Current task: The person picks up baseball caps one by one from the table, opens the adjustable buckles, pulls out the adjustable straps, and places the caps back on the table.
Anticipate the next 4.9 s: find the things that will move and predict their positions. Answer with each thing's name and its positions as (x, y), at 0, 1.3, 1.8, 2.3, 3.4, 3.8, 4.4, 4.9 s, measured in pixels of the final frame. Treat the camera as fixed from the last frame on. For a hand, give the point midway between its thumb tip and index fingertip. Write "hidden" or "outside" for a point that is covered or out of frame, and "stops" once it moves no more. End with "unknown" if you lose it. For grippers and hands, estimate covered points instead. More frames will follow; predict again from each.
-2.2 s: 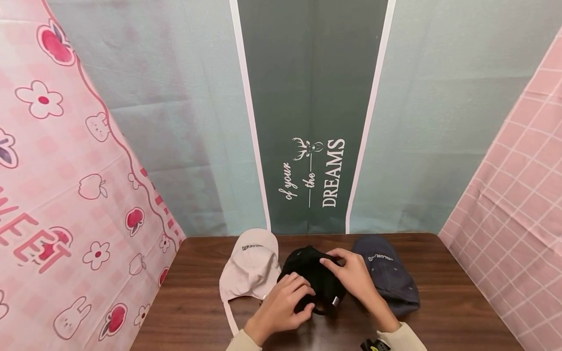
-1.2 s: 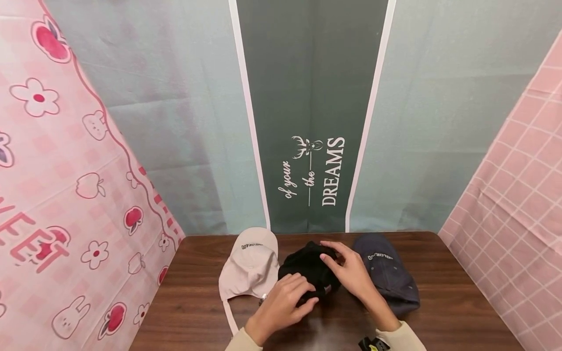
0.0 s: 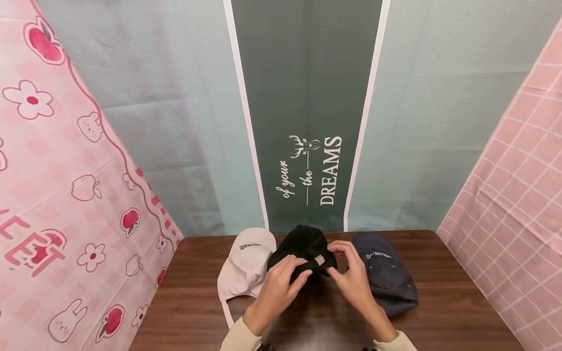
black baseball cap: (304, 253) (320, 286) (320, 288) (322, 293) (316, 297) (315, 297) (317, 298) (320, 293)
left hand: (317, 271) (314, 258) (319, 255) (324, 250) (315, 252) (313, 252) (307, 249) (309, 248)
right hand: (333, 260) (335, 250) (333, 249) (328, 251) (324, 251) (322, 250) (324, 250) (327, 249)

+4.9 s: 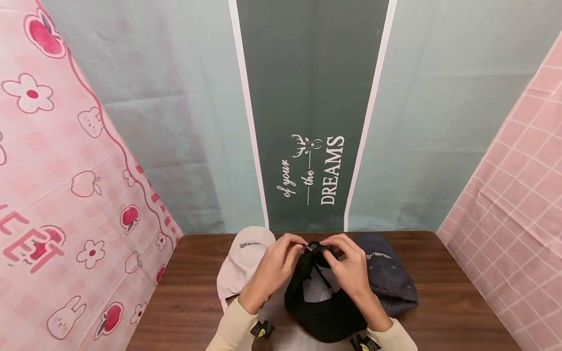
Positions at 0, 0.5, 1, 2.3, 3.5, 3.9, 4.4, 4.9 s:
left hand: (310, 248) (314, 253) (315, 261) (311, 259) (304, 257) (303, 260) (303, 257) (308, 261)

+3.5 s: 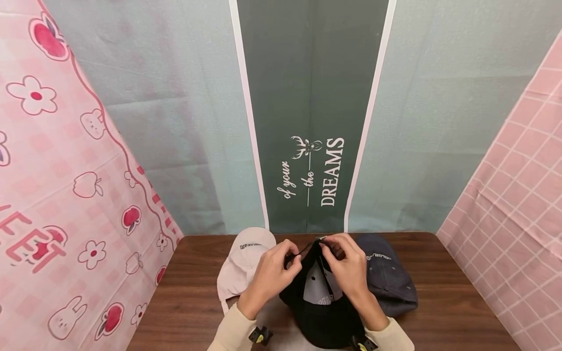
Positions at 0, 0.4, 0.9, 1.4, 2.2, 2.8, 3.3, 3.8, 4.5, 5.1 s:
black baseball cap: (321, 295) (319, 294) (318, 294) (318, 296) (313, 290) (309, 276) (310, 251) (309, 257) (306, 264) (300, 263)
left hand: (304, 258) (303, 261) (303, 258) (308, 262) (296, 255) (290, 247) (293, 249) (297, 258) (300, 282) (301, 289)
right hand: (330, 245) (329, 244) (328, 244) (326, 247) (327, 248) (328, 255) (338, 253) (340, 255) (339, 262) (333, 269)

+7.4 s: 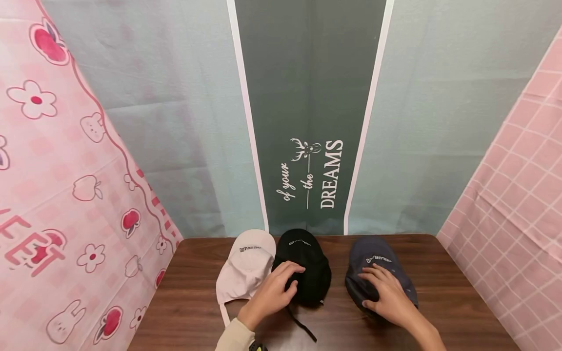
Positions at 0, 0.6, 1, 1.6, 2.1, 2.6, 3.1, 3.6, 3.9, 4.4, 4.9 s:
navy blue baseball cap: (380, 278) (376, 279) (374, 278) (369, 277) (365, 278) (361, 281) (357, 282) (354, 283) (355, 285) (351, 281) (337, 272)
left hand: (306, 279) (315, 279) (317, 280) (316, 280) (317, 279) (319, 279) (328, 278) (335, 279) (336, 280) (329, 269) (321, 259)
right hand: (366, 295) (385, 293) (386, 290) (382, 273) (379, 261) (375, 252) (371, 250) (362, 251) (358, 252) (355, 250) (334, 281)

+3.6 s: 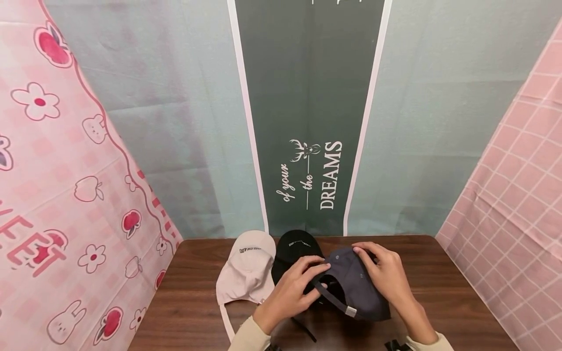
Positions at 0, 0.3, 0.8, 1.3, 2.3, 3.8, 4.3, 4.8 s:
navy blue baseball cap: (354, 283) (354, 284) (351, 281) (337, 272) (334, 262) (322, 286) stops
left hand: (335, 279) (336, 280) (329, 269) (321, 259) (320, 263) (306, 269) (316, 268) (328, 267)
right hand: (362, 251) (357, 252) (354, 250) (334, 281) (360, 263) (349, 263) (340, 265) (333, 268)

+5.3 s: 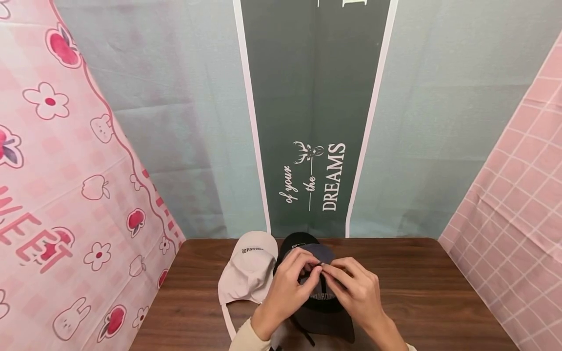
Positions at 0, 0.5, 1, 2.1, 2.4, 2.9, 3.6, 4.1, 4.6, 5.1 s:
left hand: (327, 270) (318, 272) (316, 271) (320, 264) (326, 271) (323, 275) (317, 276) (307, 275) (302, 268) (307, 264)
right hand: (330, 274) (329, 276) (328, 278) (324, 276) (328, 273) (331, 272) (336, 269) (341, 263) stops

